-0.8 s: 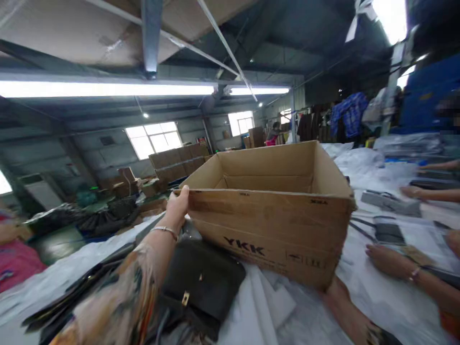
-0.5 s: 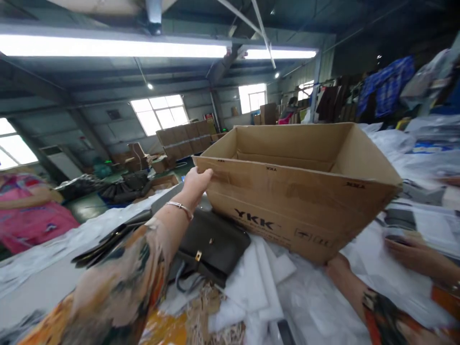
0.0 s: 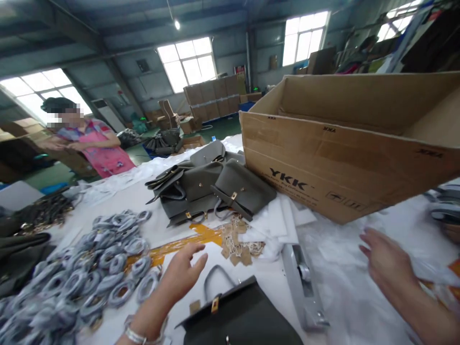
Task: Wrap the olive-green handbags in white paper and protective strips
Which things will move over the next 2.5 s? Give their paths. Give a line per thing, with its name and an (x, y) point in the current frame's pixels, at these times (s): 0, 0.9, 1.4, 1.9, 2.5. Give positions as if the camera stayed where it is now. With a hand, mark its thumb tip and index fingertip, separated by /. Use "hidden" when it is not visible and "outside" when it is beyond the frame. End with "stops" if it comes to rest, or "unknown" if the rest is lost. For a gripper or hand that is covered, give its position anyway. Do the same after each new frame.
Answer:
olive-green handbag with gold clasp: (241, 321) outside (248, 319) outside outside
left hand: (207, 256)/(207, 249) outside unknown
right hand: (362, 232)/(360, 229) outside outside outside outside/(235, 323)

